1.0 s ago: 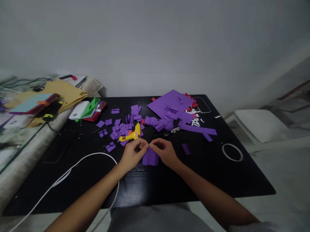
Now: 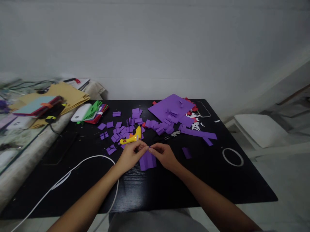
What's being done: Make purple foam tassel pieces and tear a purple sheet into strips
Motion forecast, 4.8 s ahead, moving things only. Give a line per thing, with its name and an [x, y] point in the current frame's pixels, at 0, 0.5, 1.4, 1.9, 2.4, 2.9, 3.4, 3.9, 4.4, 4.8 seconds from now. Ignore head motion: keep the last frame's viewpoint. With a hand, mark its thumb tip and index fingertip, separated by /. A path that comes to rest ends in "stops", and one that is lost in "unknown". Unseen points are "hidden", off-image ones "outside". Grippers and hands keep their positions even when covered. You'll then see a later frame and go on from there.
purple folded paper piece: [148, 160] [151, 149] [150, 151] [151, 149] [151, 149] [152, 151] [152, 152] [151, 148] [150, 141] [151, 141]
left hand: [148, 147]/[147, 149] [146, 146]/[146, 141] [145, 146]/[146, 144] [144, 145]/[146, 146] [144, 149]/[146, 143] [147, 148]/[147, 148] [148, 149]/[147, 147] [146, 145]/[145, 146] [145, 146]/[146, 141] [148, 149]/[146, 143]
right hand: [148, 151]/[148, 151] [152, 146]/[154, 139] [151, 149]/[152, 146] [157, 146]/[152, 145] [151, 148]/[157, 142] [151, 149]/[153, 143] [152, 148]/[154, 144] [155, 143]/[157, 140] [151, 149]/[151, 141] [150, 151]/[151, 143]

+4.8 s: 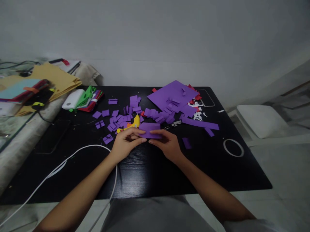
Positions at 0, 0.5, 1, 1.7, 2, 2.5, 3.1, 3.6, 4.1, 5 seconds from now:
purple folded paper piece: [150, 131] [150, 130] [151, 131] [150, 131] [151, 132] [151, 137] [149, 141] [150, 138] [150, 140] [149, 131]
left hand: [147, 140]/[145, 133] [146, 137]/[143, 137] [146, 136]/[142, 136] [144, 135]/[138, 132] [145, 136]/[142, 126] [146, 137]/[147, 130] [147, 138]/[146, 138] [145, 138]/[148, 139] [147, 138]/[145, 138] [140, 132]/[142, 129]
right hand: [148, 142]/[150, 133] [150, 137]/[152, 136] [152, 135]/[161, 128] [151, 136]/[157, 124] [152, 135]/[155, 127] [151, 137]/[152, 131] [151, 138]/[151, 136] [152, 135]/[153, 134] [150, 138]/[155, 131] [151, 135]/[156, 124]

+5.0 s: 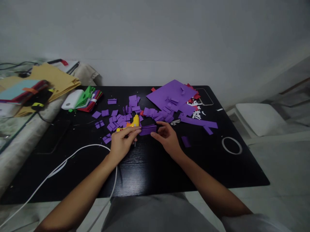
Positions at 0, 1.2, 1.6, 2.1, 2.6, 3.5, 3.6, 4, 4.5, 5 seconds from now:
purple folded paper piece: [148, 130] [149, 130] [149, 130] [150, 132] [148, 133] [149, 135] [149, 135] [150, 136] [148, 133] [146, 131]
left hand: [140, 131]/[141, 128] [144, 137]/[143, 134] [144, 134]/[138, 133] [145, 135]/[137, 132] [149, 139]/[146, 130] [152, 143]/[151, 141] [150, 140]/[152, 141] [148, 138]/[146, 145] [146, 136]/[144, 132] [145, 134]/[141, 129]
right hand: [151, 134]/[156, 123] [150, 137]/[151, 133] [152, 133]/[157, 133] [149, 136]/[159, 127] [148, 139]/[155, 129] [156, 129]/[160, 127] [155, 129]/[160, 127] [155, 130]/[159, 128] [148, 138]/[153, 130] [148, 139]/[153, 132]

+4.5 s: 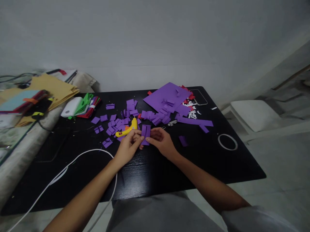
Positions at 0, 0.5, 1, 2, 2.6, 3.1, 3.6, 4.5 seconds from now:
left hand: [144, 137]/[142, 134] [143, 136]/[139, 132] [145, 137]/[143, 138] [144, 137]/[140, 135] [146, 139]/[142, 138] [143, 138]/[144, 139] [144, 140]/[142, 136] [146, 140]/[144, 141]

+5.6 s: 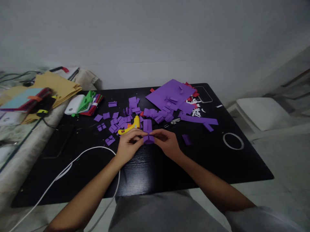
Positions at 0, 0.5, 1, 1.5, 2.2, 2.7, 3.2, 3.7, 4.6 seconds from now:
purple folded paper piece: [148, 133] [148, 131] [148, 128] [148, 137] [149, 140] [149, 139] [149, 140] [149, 141] [148, 143]
left hand: [147, 138]/[147, 135] [147, 136]/[145, 137] [148, 136]/[143, 136] [145, 136]/[139, 123] [147, 136]/[145, 133] [149, 138]/[146, 133] [149, 138]/[147, 135] stops

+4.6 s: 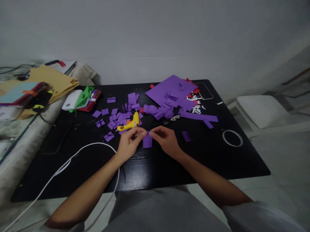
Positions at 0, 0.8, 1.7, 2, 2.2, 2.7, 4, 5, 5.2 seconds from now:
purple folded paper piece: [148, 139] [148, 141] [150, 133] [149, 135] [148, 135] [149, 136] [150, 133] [148, 138] [150, 137]
left hand: [147, 132]/[146, 134] [146, 132]/[146, 134] [145, 132]/[144, 134] [146, 133]/[146, 132] [145, 132]/[145, 134] [148, 135]/[146, 136] [148, 133]/[145, 139] [142, 128]/[145, 130] [145, 131]/[145, 130]
right hand: [149, 133]/[150, 134] [149, 133]/[149, 135] [151, 132]/[150, 129] [150, 133]/[149, 130] [149, 134]/[149, 131] [149, 134]/[148, 132] [151, 132]/[152, 128] [149, 132]/[149, 132] [151, 129]/[150, 131]

